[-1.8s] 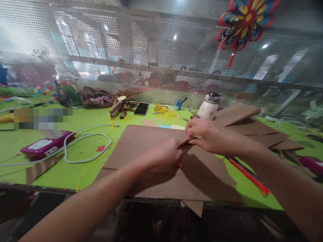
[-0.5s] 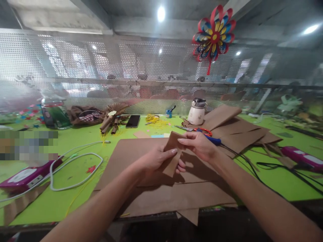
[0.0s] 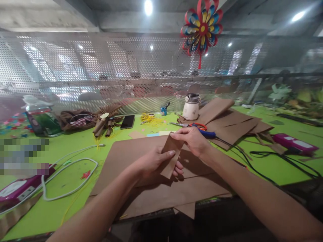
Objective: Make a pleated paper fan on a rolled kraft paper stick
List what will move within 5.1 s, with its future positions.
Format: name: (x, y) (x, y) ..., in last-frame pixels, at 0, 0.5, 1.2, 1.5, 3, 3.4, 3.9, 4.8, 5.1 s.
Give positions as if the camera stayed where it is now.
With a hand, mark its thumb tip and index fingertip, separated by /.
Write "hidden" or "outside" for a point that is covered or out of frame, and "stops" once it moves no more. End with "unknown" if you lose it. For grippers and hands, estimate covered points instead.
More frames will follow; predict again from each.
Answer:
folded kraft paper strip: (171, 155) (168, 153) (158, 138) (160, 139) (158, 141) (159, 138) (164, 148) (159, 154) (165, 145)
red and black utility knife: (226, 160) (226, 160) (226, 160) (226, 160) (226, 160) (226, 160) (224, 158) (209, 146) (213, 141)
left hand: (176, 152)/(181, 166) (175, 152)/(178, 159) (164, 137)/(168, 142) (165, 139)/(170, 157) (161, 138)/(161, 149) (166, 138)/(170, 146) (168, 145)/(174, 148) (164, 147)/(173, 152) (170, 152)/(174, 156)
right hand: (171, 136)/(172, 137) (174, 138)/(182, 146) (170, 137)/(168, 145) (158, 156)/(162, 163) (159, 159)/(165, 159) (158, 157)/(164, 157) (223, 157)/(229, 159) (218, 154)/(214, 142) (217, 151)/(210, 144)

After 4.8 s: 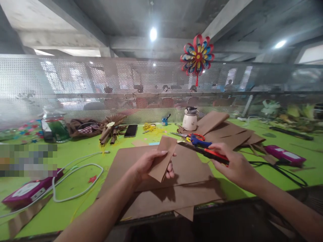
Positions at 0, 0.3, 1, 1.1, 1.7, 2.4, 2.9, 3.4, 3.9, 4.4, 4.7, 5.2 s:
folded kraft paper strip: (163, 159) (168, 151) (171, 154) (171, 154) (169, 152) (172, 150) (173, 149) (175, 150) (176, 150) stops
red and black utility knife: (206, 153) (210, 148) (207, 158) (205, 157) (199, 173) (196, 176) (200, 176) (205, 179) (201, 177) (203, 177) (208, 180) (202, 175)
left hand: (167, 153)/(175, 158) (172, 158)/(176, 162) (166, 160)/(166, 160) (164, 158)/(165, 158) (162, 154)/(163, 151) (166, 153)/(167, 141) (163, 153)/(166, 139) (167, 156)/(169, 140) (170, 157)/(171, 142) stops
right hand: (215, 161)/(210, 150) (213, 158)/(208, 152) (214, 156)/(206, 150) (209, 158)/(203, 150) (189, 168)/(195, 175) (184, 167)/(186, 170) (186, 165)/(188, 169) (193, 167)/(193, 172) (188, 166)/(190, 171) (191, 166)/(191, 171) (195, 168)/(195, 172) (192, 166)/(193, 170)

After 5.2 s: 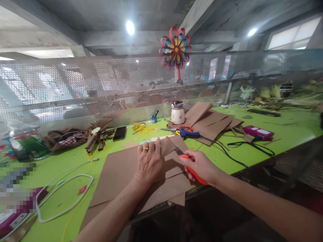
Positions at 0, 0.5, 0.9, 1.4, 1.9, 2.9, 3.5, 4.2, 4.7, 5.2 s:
folded kraft paper strip: (166, 146) (168, 147) (162, 148) (154, 142) (135, 143) (140, 144) (151, 148) (154, 149) (153, 150) (150, 149)
red and black utility knife: (189, 165) (194, 168) (209, 145) (204, 157) (173, 148) (179, 155) stops
left hand: (160, 153)/(159, 138) (158, 152)/(161, 139) (158, 154)/(158, 140) (156, 146)/(158, 143) (135, 139)/(142, 138) (141, 139)/(148, 141) (154, 144)/(159, 147) (157, 146)/(162, 150) (158, 147)/(162, 151) (152, 146)/(157, 149)
right hand: (179, 159)/(182, 162) (183, 159)/(185, 163) (199, 142)/(203, 146) (193, 153)/(193, 155) (169, 146)/(171, 152) (172, 153)/(176, 163) (175, 155)/(175, 161) (173, 160)/(170, 162) (172, 161)/(169, 164) (172, 158)/(168, 160)

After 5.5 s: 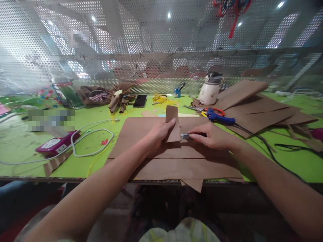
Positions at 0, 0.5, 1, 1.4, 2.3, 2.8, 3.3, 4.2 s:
folded kraft paper strip: (173, 123) (173, 124) (163, 121) (163, 121) (160, 118) (171, 125) (174, 128) (189, 114)
red and black utility knife: (201, 136) (202, 139) (196, 136) (202, 128) (201, 127) (204, 139) stops
left hand: (177, 120)/(181, 126) (177, 122)/(180, 127) (166, 117)/(172, 120) (164, 116)/(172, 119) (162, 114)/(168, 116) (176, 121)/(179, 125) (173, 118)/(184, 124) (167, 121)/(173, 122)
right hand: (192, 138)/(186, 139) (192, 140)/(187, 143) (193, 137)/(189, 139) (199, 128)/(196, 132) (198, 127)/(194, 130) (189, 123)/(190, 129) (181, 117)/(186, 123) (199, 109)/(197, 108)

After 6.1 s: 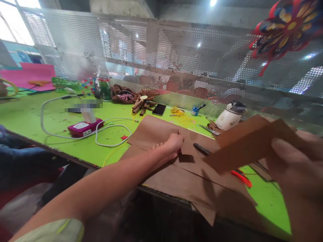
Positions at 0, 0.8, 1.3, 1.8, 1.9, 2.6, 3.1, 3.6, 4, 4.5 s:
folded kraft paper strip: hidden (192, 146) (196, 145) (291, 195) (313, 222) (240, 185) (245, 191) (295, 180) (252, 156) (212, 149)
left hand: (187, 140)/(190, 140) (196, 138)/(203, 142) (201, 141)/(204, 144) (221, 189)/(217, 170) (219, 214)/(227, 181) (206, 193)/(227, 178) (211, 206)/(220, 187) (224, 206)/(220, 191) (197, 143)/(195, 148) (176, 128)/(175, 132)

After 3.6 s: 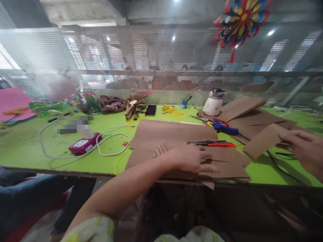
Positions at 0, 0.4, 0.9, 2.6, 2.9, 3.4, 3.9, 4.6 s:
folded kraft paper strip: (265, 141) (233, 131) (204, 134) (197, 138) (201, 141) (203, 139) (214, 151) (231, 145)
large kraft paper sheet: (177, 138) (177, 138) (177, 138) (177, 138) (177, 138) (177, 138) (182, 140) (187, 138)
left hand: (219, 173)/(215, 165) (190, 132)/(190, 137) (170, 124)/(170, 128) unknown
right hand: (282, 133)/(282, 138) (228, 118)/(228, 114) (188, 137)/(186, 138) (193, 137)/(190, 133) (195, 134)/(191, 132) (196, 131)/(193, 130) (202, 152)/(194, 144) (216, 141)/(211, 137)

